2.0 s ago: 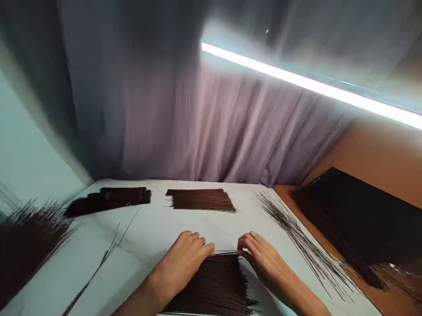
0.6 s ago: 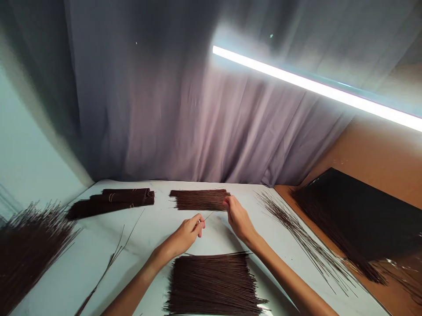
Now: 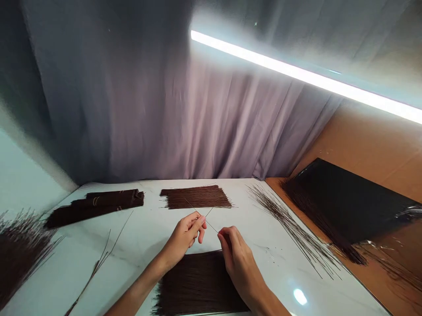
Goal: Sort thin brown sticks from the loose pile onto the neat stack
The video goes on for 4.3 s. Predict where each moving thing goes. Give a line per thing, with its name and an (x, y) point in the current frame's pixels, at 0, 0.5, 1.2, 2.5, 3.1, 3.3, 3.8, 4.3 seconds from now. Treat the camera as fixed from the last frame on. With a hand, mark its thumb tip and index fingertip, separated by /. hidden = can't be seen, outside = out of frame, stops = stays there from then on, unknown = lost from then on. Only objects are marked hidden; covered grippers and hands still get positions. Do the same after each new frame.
thin brown stick: (203, 219) (205, 220) (208, 220) (230, 260) (226, 251) (215, 230) (224, 252) (220, 242)
thin brown stick: (204, 219) (206, 220) (207, 221) (228, 244) (222, 241) (212, 228) (219, 238) (210, 229)
left hand: (206, 215)/(205, 228) (208, 217)/(207, 228) (209, 218)/(208, 230) (233, 264)/(226, 283) (231, 260)/(223, 275) (218, 230)/(213, 245) (232, 254)/(226, 274) (222, 236)/(217, 252)
right hand: (222, 235)/(219, 239) (223, 236)/(220, 240) (223, 235)/(222, 241) (237, 242)/(241, 252) (232, 236)/(229, 242) (236, 244)/(226, 247) (231, 238)/(228, 244) (228, 245)/(226, 252)

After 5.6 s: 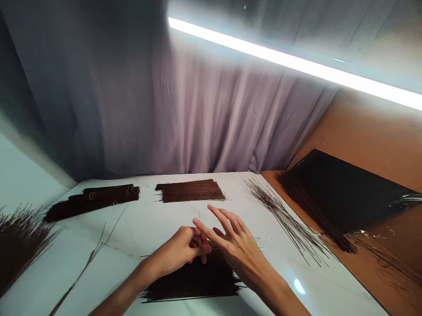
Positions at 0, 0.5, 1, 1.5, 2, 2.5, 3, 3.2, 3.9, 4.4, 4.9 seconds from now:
thin brown stick: hidden (208, 233) (203, 230) (206, 231) (200, 212) (197, 210) hidden hidden hidden hidden hidden
thin brown stick: (200, 220) (210, 229) (208, 223) (209, 224) (199, 221) (196, 213) (271, 203) (275, 205) hidden hidden hidden
left hand: (214, 247)/(208, 253) (212, 237)/(204, 241) (208, 232)/(201, 233) (207, 231)/(203, 236) (199, 211)/(198, 219) (192, 203)/(203, 215) (200, 239)/(200, 240) (200, 245)/(200, 247) (204, 245)/(205, 251) (203, 243)/(203, 249) (202, 250)/(204, 259)
right hand: (220, 231)/(200, 220) (230, 225)/(223, 229) (242, 219)/(245, 231) (254, 204)/(243, 208) (197, 249)/(193, 255) (209, 235)/(199, 251) (278, 209)/(278, 217) (286, 210)/(286, 215) (197, 194)/(198, 187) (199, 197)/(199, 189) unknown

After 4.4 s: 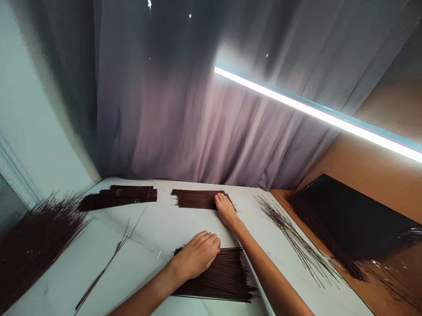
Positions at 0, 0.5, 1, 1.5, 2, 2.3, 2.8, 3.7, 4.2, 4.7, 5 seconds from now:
thin brown stick: (220, 248) (227, 248) (213, 217) (213, 218) (214, 219) (213, 216) (215, 221) stops
thin brown stick: hidden hidden (213, 199) (215, 219) stops
left hand: (219, 248)/(219, 253) (224, 250)/(226, 257) (215, 215)/(217, 228) (216, 216)/(217, 229) (215, 217)/(214, 229) (215, 214)/(214, 226) (217, 218)/(217, 230) (219, 219)/(218, 233) stops

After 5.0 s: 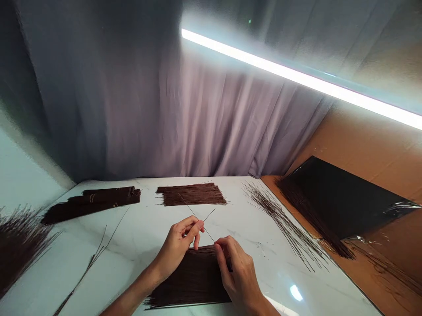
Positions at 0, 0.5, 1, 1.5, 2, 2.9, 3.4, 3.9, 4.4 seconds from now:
thin brown stick: (202, 222) (204, 224) (223, 259) (216, 246) (208, 229) (213, 235) (210, 232) (203, 244) (213, 243)
thin brown stick: (197, 219) (199, 221) (223, 251) (210, 233) (203, 225) (204, 227) (196, 225) (200, 234) (214, 239)
left hand: (204, 221)/(204, 234) (205, 222)/(205, 237) (223, 269)/(213, 294) (221, 248)/(217, 268) (208, 225)/(209, 242) (214, 230)/(214, 249) (214, 233)/(207, 241) (217, 249)/(210, 256) (217, 243)/(209, 252)
right hand: (219, 247)/(216, 250) (219, 248)/(216, 251) (227, 245)/(230, 254) (221, 242)/(222, 254) (219, 253)/(219, 268) (231, 246)/(227, 258) (237, 240)/(235, 245) (238, 231)/(227, 220) (234, 238)/(225, 241)

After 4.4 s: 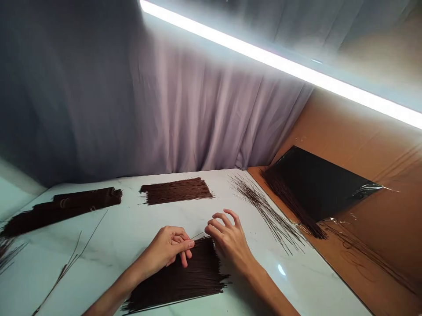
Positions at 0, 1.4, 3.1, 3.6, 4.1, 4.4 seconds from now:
thin brown stick: (195, 240) (186, 234) (186, 216) (193, 213) (191, 215) (190, 217)
thin brown stick: (196, 235) (187, 229) (184, 223) (194, 220) (191, 222) (190, 223)
left hand: (199, 240)/(191, 248) (189, 235)/(182, 242) (192, 221)/(189, 226) (183, 250)/(183, 243) (182, 248)/(182, 250) (180, 246)/(183, 251)
right hand: (217, 232)/(208, 235) (225, 216)/(221, 213) (197, 245)/(192, 257) (203, 236)/(204, 257) (202, 238)/(201, 256) (201, 238)/(198, 254)

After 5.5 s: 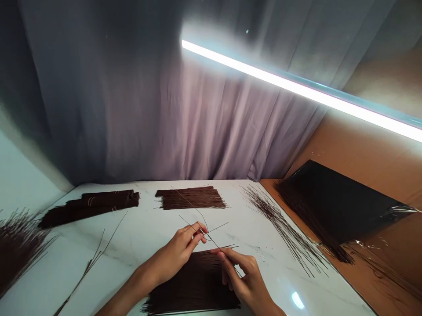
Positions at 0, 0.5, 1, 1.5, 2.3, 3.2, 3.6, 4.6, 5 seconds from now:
thin brown stick: (204, 233) (204, 232) (202, 230) (204, 224) (200, 222) (216, 219) (216, 219) (211, 223) (208, 225)
thin brown stick: (203, 234) (202, 235) (202, 236) (203, 232) (201, 233) (215, 223) (215, 224) (210, 228) (207, 231)
thin brown stick: (208, 232) (200, 222) (193, 228) (200, 233) (201, 222) (197, 225) (199, 236) (198, 230) (198, 226)
left hand: (203, 234)/(209, 235) (200, 222)/(201, 232) (195, 227)/(194, 230) (201, 234)/(200, 236) (205, 220)/(203, 235) (193, 213)/(196, 227) (201, 235)/(196, 240) (197, 228)/(192, 232) (198, 225)/(192, 226)
right hand: (219, 256)/(210, 258) (218, 254)/(213, 265) (217, 252)/(215, 266) (219, 250)/(217, 263) (218, 256)/(217, 271) (225, 243)/(224, 255) (226, 242)/(226, 256) (223, 246)/(222, 261) (221, 249)/(221, 265)

